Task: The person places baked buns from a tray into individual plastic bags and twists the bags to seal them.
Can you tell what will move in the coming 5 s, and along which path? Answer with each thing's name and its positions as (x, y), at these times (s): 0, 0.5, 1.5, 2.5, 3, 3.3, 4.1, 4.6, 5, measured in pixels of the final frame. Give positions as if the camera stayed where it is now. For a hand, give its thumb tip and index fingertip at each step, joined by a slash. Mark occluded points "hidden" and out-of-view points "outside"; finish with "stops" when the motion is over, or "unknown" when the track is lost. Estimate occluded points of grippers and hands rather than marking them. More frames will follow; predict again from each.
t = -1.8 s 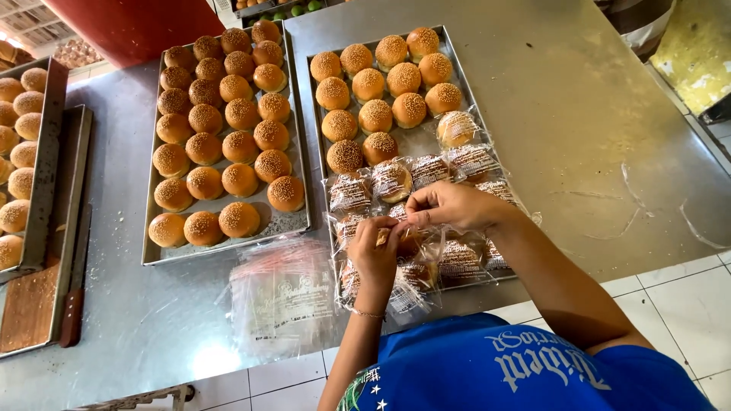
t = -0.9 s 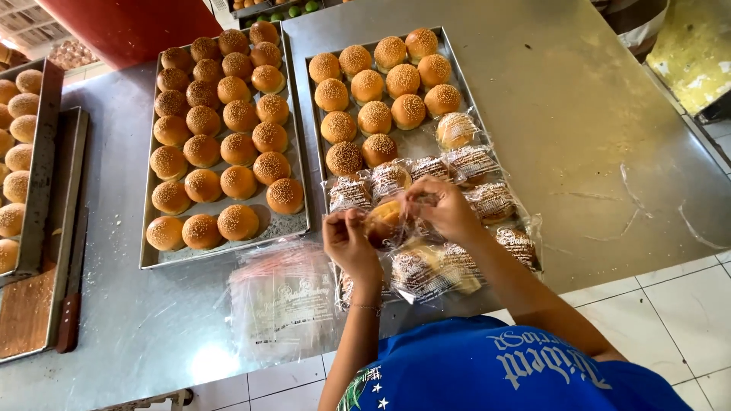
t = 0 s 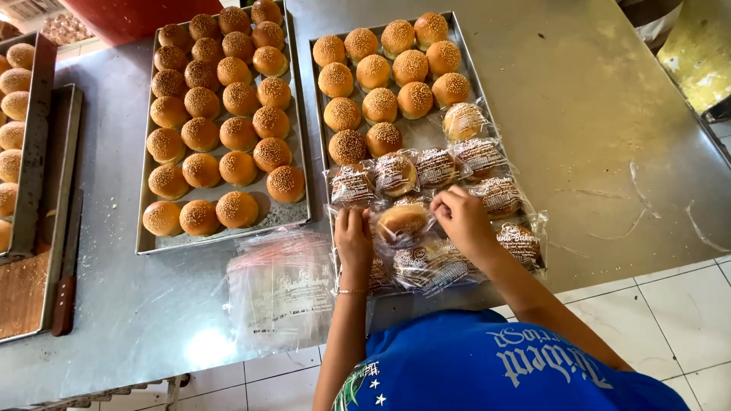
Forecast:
sesame bun in a printed plastic bag: (402, 221) (390, 217) (393, 171) (418, 141) (425, 133) stops
golden sesame bun: (384, 139) (384, 139) (384, 139) (379, 146) (384, 135) (368, 177) (382, 211) (388, 192) (388, 196)
clear printed plastic bag: hidden hidden hidden (366, 241) (365, 233) (331, 209) (381, 219) (387, 204) (389, 203)
left hand: (364, 209)/(363, 213) (346, 205)/(357, 213) (388, 252)/(388, 238) (357, 232)/(358, 233) (355, 225)/(349, 225) (319, 223)/(318, 222) (370, 229)/(359, 201) (376, 213)/(369, 186) (384, 209)/(375, 185)
right hand: (443, 207)/(434, 206) (404, 224)/(391, 190) (406, 166)/(410, 172) (369, 139)/(387, 137) (374, 129)/(383, 124) (375, 143)/(372, 157) (380, 184)/(383, 190) (376, 206)/(400, 186) (381, 219)/(389, 189)

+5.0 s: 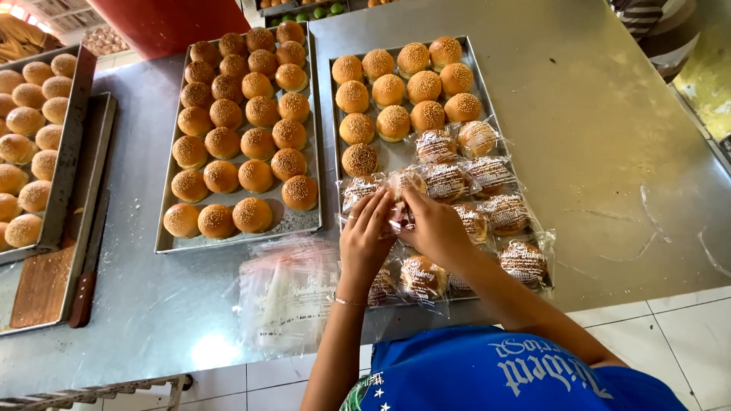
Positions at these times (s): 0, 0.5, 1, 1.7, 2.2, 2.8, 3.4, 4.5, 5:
golden sesame bun: (400, 205) (399, 216) (407, 223) (396, 236) (398, 244) (398, 246) (413, 242) (418, 239) (404, 229)
clear printed plastic bag: (400, 211) (399, 217) (407, 224) (396, 236) (398, 244) (398, 243) (413, 238) (416, 235) (404, 229)
left hand: (395, 216)/(387, 193) (377, 232)/(377, 194) (367, 225)/(377, 213) (379, 220)/(385, 227) (380, 222)/(390, 236) (349, 229)/(367, 233) (365, 213)/(379, 221) (387, 232)/(391, 235) (371, 232)/(377, 236)
right hand: (392, 226)/(401, 198) (413, 199)/(408, 195) (431, 199)/(429, 200) (383, 215)/(384, 215) (391, 225)/(388, 220) (486, 188)/(475, 188) (427, 215)/(426, 214) (439, 212)/(443, 215) (438, 211)/(432, 205)

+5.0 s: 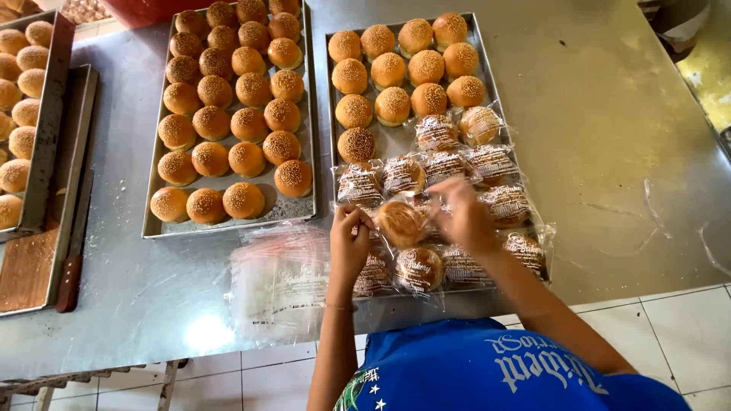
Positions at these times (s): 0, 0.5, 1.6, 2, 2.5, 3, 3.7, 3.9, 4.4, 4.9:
golden sesame bun: (401, 223) (409, 224) (393, 141) stops
darker sesame bun: (356, 145) (356, 145) (356, 145) (351, 149) (352, 142) (385, 157) (432, 143) (413, 205) (417, 219) (426, 227)
clear printed plastic bag: (401, 223) (409, 224) (391, 142) stops
clear printed plastic bag: hidden hidden (288, 282) (288, 282) (286, 282) (301, 256) (406, 239) (415, 255) (421, 260) (428, 255)
left hand: (366, 224)/(372, 229) (402, 216)/(403, 201) (251, 290)/(232, 294) (252, 282)/(222, 289) (282, 276)/(259, 281) (295, 249)/(297, 248) (399, 239)/(385, 236) (408, 245)/(394, 238) (417, 255)/(403, 245) (416, 230)/(414, 232)
right hand: (436, 203)/(430, 198) (421, 238)/(409, 197) (388, 136)/(392, 130) (341, 142)/(357, 137) (346, 146)/(359, 128) (382, 152)/(393, 136) (439, 153)/(440, 121) (414, 182)/(401, 171) (414, 210)/(401, 193) (441, 203)/(412, 200)

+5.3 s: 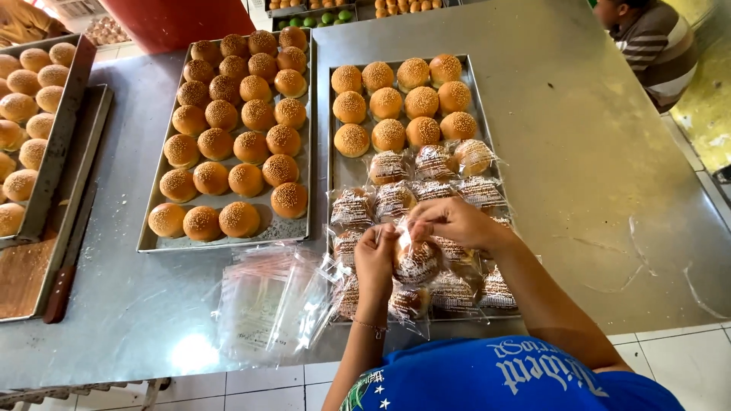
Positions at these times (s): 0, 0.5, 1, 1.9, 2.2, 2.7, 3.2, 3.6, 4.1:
darker sesame bun: (416, 258) (417, 255) (414, 260) (389, 238) (394, 243) (399, 242) (387, 234) (355, 155) (346, 158)
clear printed plastic bag: (416, 255) (419, 253) (416, 259) (388, 238) (394, 243) (399, 242) (387, 234) (355, 155) (346, 158)
left hand: (392, 226)/(398, 233) (410, 237)/(404, 238) (410, 242)/(399, 243) (343, 221)/(349, 227) (352, 228)/(351, 227) (367, 228)/(359, 236) (342, 237)/(331, 224) (350, 299)/(304, 267) (330, 299)/(309, 264)
right hand: (411, 236)/(411, 245) (414, 228)/(416, 233) (415, 242)/(421, 247) (410, 219)/(411, 220) (424, 227)/(426, 226) (435, 234)/(429, 234) (391, 241)/(389, 212) (357, 142)/(375, 134) (353, 147)/(374, 156)

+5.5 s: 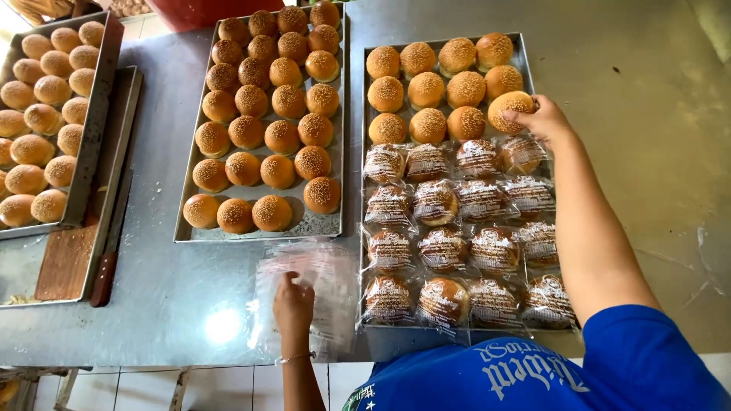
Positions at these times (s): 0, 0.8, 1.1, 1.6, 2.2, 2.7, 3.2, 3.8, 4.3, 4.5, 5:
golden sesame bun: (512, 112) (483, 263) (501, 223) (494, 278) (484, 283) (479, 287) (481, 290) (470, 295) (452, 268) (460, 271) (467, 285)
clear printed plastic bag: (311, 295) (389, 276) (460, 328) (467, 331) (459, 339) (461, 338) (467, 335) (459, 328) (458, 318) (464, 318) (469, 322)
left hand: (304, 291)/(298, 282) (377, 267)/(372, 268) (444, 305)/(437, 297) (465, 317)/(455, 300) (474, 323)/(460, 289) (468, 313)/(453, 276) (466, 289)/(455, 276) (454, 270)/(457, 262) (412, 260)/(428, 241) (424, 258)/(430, 248) (426, 259)/(434, 257)
right hand: (504, 116)/(523, 102) (515, 258)/(483, 217) (512, 247)/(506, 188) (520, 275)/(477, 237) (504, 297)/(467, 244) (496, 316)/(468, 256) (479, 326)/(472, 275) (466, 279)/(460, 258) (475, 285)/(477, 268) (495, 270)/(494, 272) (509, 261)/(510, 262)

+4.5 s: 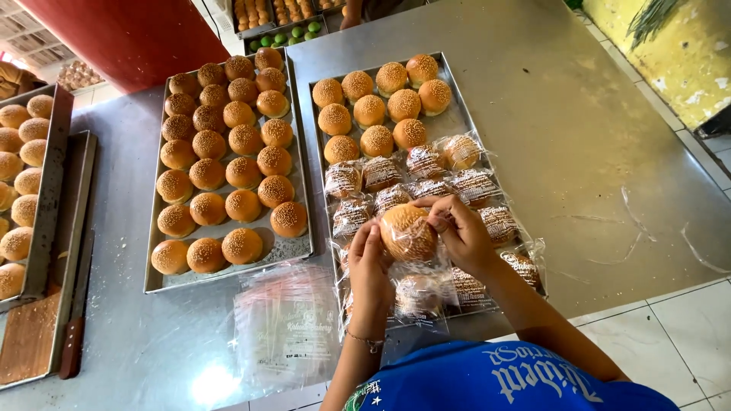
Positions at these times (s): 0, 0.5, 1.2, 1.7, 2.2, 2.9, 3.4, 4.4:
golden sesame bun: (408, 233) (414, 241) (410, 257) (406, 264) (403, 247) (396, 251) (399, 255) (391, 264)
clear printed plastic bag: (416, 268) (419, 267) (412, 268) (407, 267) (403, 250) (396, 251) (401, 254) (396, 263)
left hand: (375, 228)/(380, 220) (374, 224)/(381, 222) (383, 225)/(390, 223) (372, 224)/(385, 226) (359, 219)/(368, 213) (355, 225)/(364, 215) (385, 237)/(355, 226) (398, 248)/(369, 243)
right hand: (430, 217)/(431, 221) (438, 205)/(441, 208) (414, 235)/(402, 231) (424, 259)/(405, 244) (420, 209)/(419, 215) (408, 218)/(408, 221) (402, 209)/(402, 224) (396, 243)/(395, 248)

